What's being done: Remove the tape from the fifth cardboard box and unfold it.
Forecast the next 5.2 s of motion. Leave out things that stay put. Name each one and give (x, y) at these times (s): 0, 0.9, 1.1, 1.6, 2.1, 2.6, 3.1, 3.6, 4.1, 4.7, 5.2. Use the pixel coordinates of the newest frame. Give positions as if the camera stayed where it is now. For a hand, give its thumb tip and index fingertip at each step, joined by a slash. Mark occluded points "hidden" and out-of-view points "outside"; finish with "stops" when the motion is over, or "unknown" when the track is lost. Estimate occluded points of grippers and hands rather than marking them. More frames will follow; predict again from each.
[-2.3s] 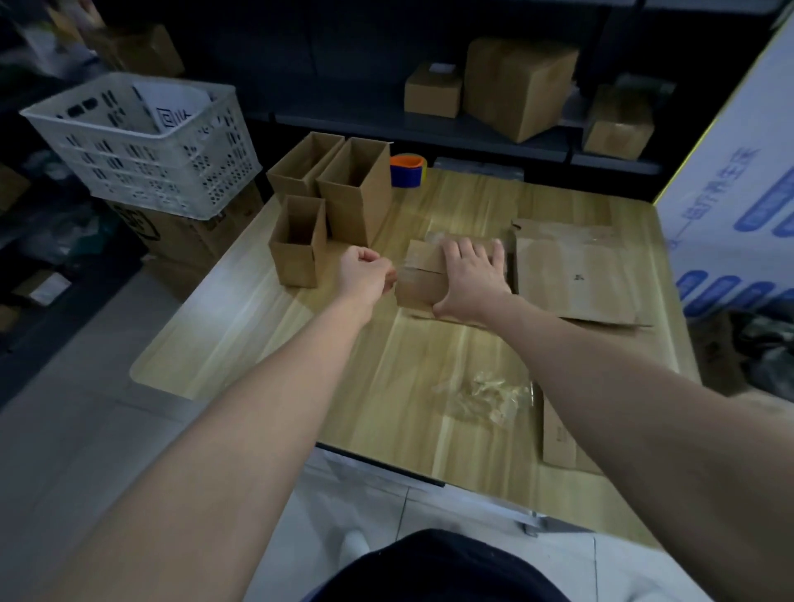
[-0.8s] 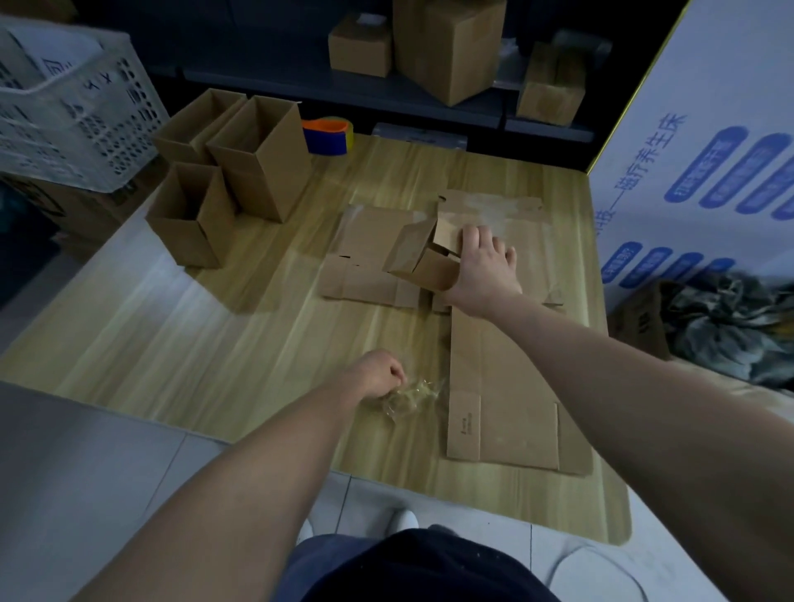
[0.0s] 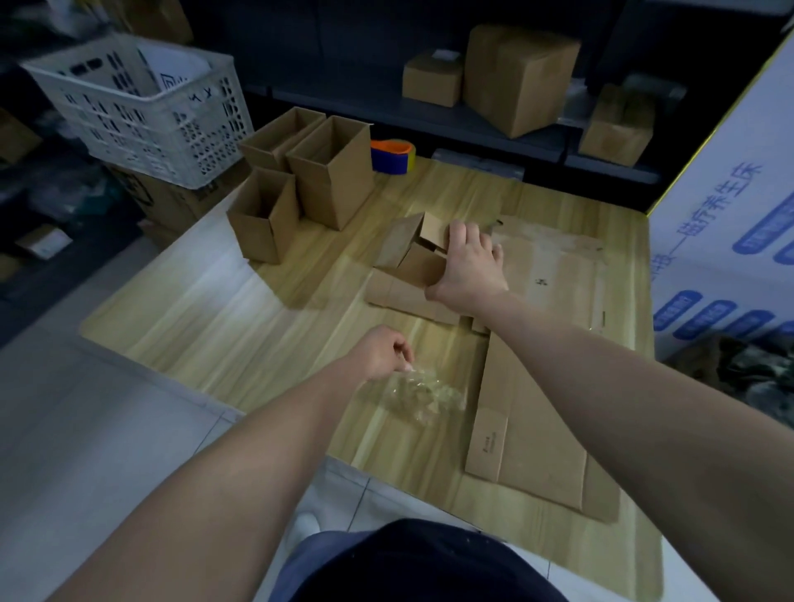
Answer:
small brown cardboard box: (424, 254) (426, 266) (426, 266) (422, 268) (384, 253) (318, 239) (294, 230) (286, 240) (281, 234) (276, 245) (280, 238)
crumpled wad of clear tape: (424, 393) (440, 398) (435, 401) (417, 383) stops
strip of clear tape: (404, 377) (422, 400) (413, 397) (394, 380) hidden hidden hidden hidden hidden hidden hidden
left hand: (411, 371)/(408, 366) (431, 397)/(421, 407) (439, 359)/(422, 399) (406, 356)/(410, 361) (331, 236)/(329, 253) (298, 224)/(290, 237) (248, 217)/(261, 219) (262, 235)/(247, 212) (255, 213)/(240, 200) (254, 225)/(236, 219) (225, 208)/(240, 212)
right hand: (425, 291)/(448, 228) (426, 301)/(450, 241) (427, 302)/(449, 242) (424, 302)/(445, 242) (405, 290)/(407, 219) (350, 248)/(358, 197) (309, 207)/(334, 231) (312, 222)/(335, 243) (312, 212)/(329, 236) (299, 222)/(325, 244) (317, 209)/(341, 242)

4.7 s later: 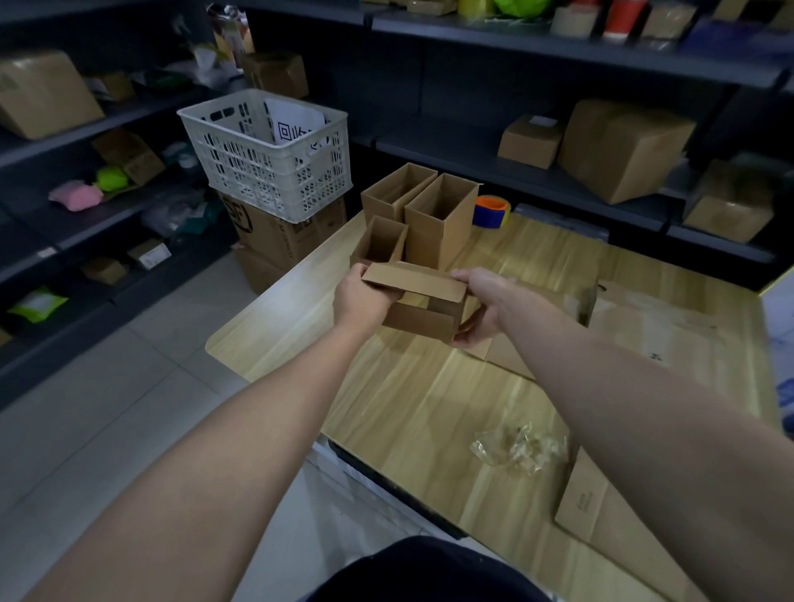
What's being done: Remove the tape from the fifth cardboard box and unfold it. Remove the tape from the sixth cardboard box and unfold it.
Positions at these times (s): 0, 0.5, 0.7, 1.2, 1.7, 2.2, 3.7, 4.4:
small brown cardboard box: (419, 299) (427, 294) (424, 293) (407, 289) (396, 286) (412, 309) (386, 391) (386, 391)
left hand: (403, 279)/(384, 271) (385, 263)/(392, 266) (377, 244)/(394, 277) (379, 265)/(380, 292) (372, 292)/(360, 301) (383, 324)/(336, 313) (358, 307)/(366, 299) (360, 263)/(338, 233)
right hand: (440, 279)/(453, 300) (458, 269)/(470, 299) (453, 264)/(461, 286) (421, 287)/(442, 256) (451, 283)/(434, 282) (457, 304)/(464, 296) (373, 274)/(375, 244) (401, 205)/(399, 211)

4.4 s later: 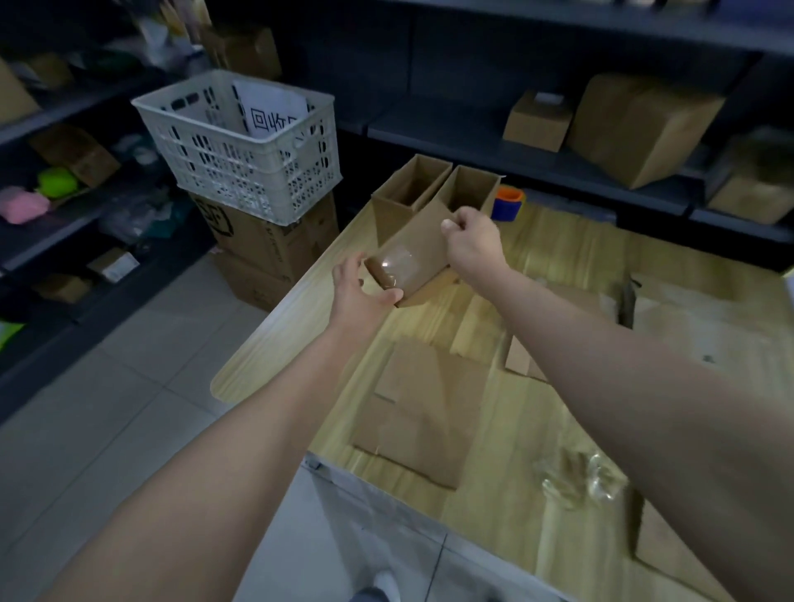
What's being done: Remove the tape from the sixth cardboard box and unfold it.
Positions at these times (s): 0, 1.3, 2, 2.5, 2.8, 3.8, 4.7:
small brown cardboard box: (416, 252) (649, 432) (585, 416) (607, 399) (615, 390) (652, 369) (722, 409)
strip of clear tape: (395, 266) (500, 373) (478, 366) (499, 369) (504, 366) (515, 322) (522, 318)
left hand: (400, 288)/(368, 252) (490, 389)/(477, 379) (467, 378)/(466, 370) (493, 363)/(492, 358) (497, 357)/(501, 345) (474, 316)/(485, 306) (525, 329)/(507, 325)
right hand: (447, 216)/(442, 223) (555, 348)/(563, 353) (528, 340)/(517, 340) (549, 347)/(540, 346) (551, 340)/(547, 341) (567, 313)/(587, 286) (564, 373)/(572, 295)

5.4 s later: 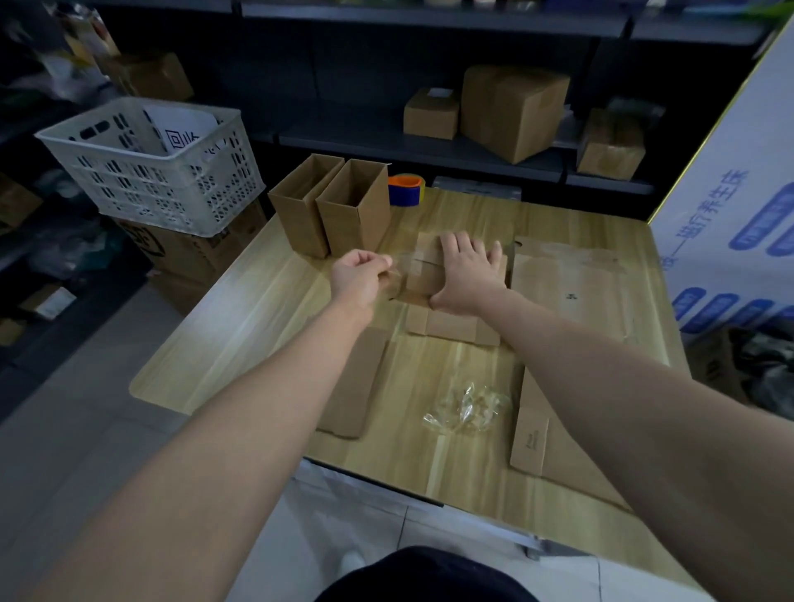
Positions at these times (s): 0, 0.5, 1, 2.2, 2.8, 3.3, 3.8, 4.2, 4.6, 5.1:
small brown cardboard box: (428, 276) (515, 269) (527, 277) (476, 290) (445, 299) (382, 337) (372, 343) (369, 331) (360, 303) (349, 295)
strip of clear tape: (402, 267) (416, 276) (457, 390) (453, 397) hidden hidden hidden hidden hidden hidden
left hand: (387, 263)/(383, 262) (383, 279)/(379, 278) (452, 369)/(458, 341) (444, 373)/(441, 358) (414, 278)/(398, 294) (370, 293)/(359, 291) (355, 302)/(337, 307) (351, 298)/(332, 299) (342, 309)/(330, 274) (332, 283)/(320, 289)
right hand: (430, 299)/(441, 232) (521, 305)/(549, 248) (529, 307)/(567, 255) (482, 321)/(511, 268) (455, 328)/(462, 267) (375, 348)/(374, 287) (379, 325)/(393, 324) (379, 286)/(388, 302) (379, 270)/(381, 268) (360, 266)/(357, 258)

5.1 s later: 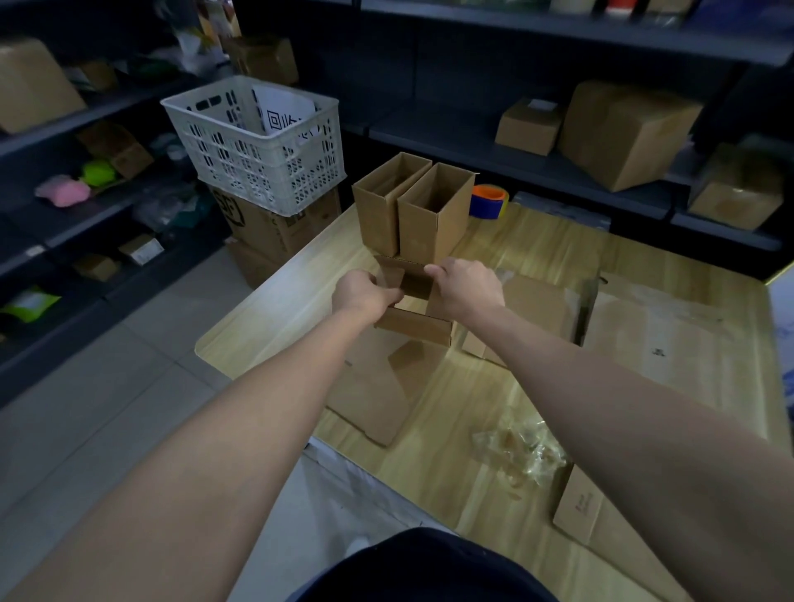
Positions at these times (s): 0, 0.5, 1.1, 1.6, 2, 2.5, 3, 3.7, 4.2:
small brown cardboard box: (416, 304) (420, 287) (405, 295) (400, 270) (357, 303) (291, 327) (298, 336) (385, 364) (385, 370)
left hand: (402, 288)/(389, 292) (385, 264)/(383, 259) (362, 243)/(382, 276) (384, 298)/(362, 301) (330, 298)/(289, 300) (266, 323)/(246, 317) (280, 329)/(257, 304) (362, 350)/(353, 333) (360, 359)/(353, 339)
right hand: (434, 277)/(431, 267) (435, 288)/(458, 259) (460, 293)/(436, 273) (439, 273)/(470, 269) (391, 288)/(418, 263) (304, 317)/(333, 307) (302, 337)/(349, 302) (400, 356)/(423, 359) (409, 371)/(427, 370)

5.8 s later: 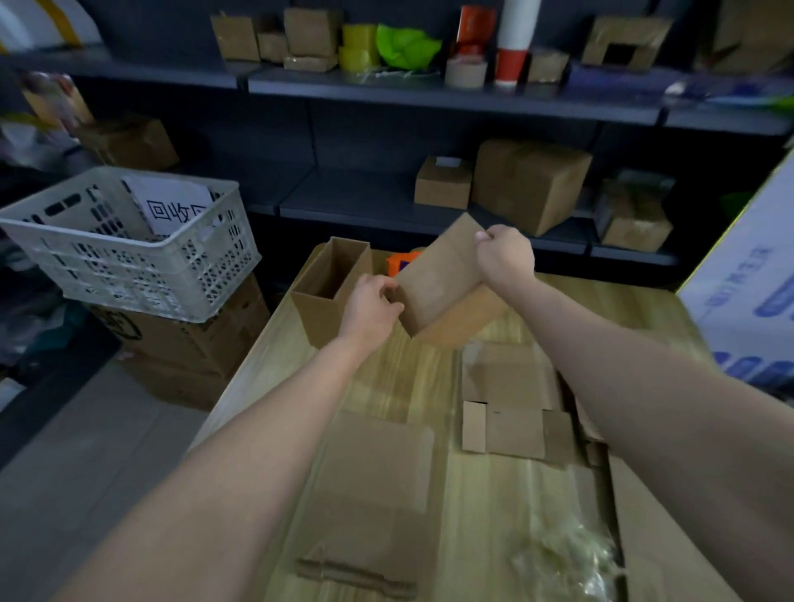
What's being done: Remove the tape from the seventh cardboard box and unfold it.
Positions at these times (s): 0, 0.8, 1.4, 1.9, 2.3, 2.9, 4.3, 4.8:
tall brown cardboard box: (449, 283) (487, 385) (497, 395) stops
left hand: (400, 301)/(395, 281) (462, 397)/(454, 377) (480, 389)/(468, 376) (494, 390)/(487, 381) (494, 382)/(490, 383) (498, 383)/(494, 388) (491, 382)/(490, 385) (493, 377)/(491, 382)
right hand: (484, 229)/(481, 240) (535, 343)/(532, 354) (510, 418)/(503, 329) (515, 417)/(502, 334) stops

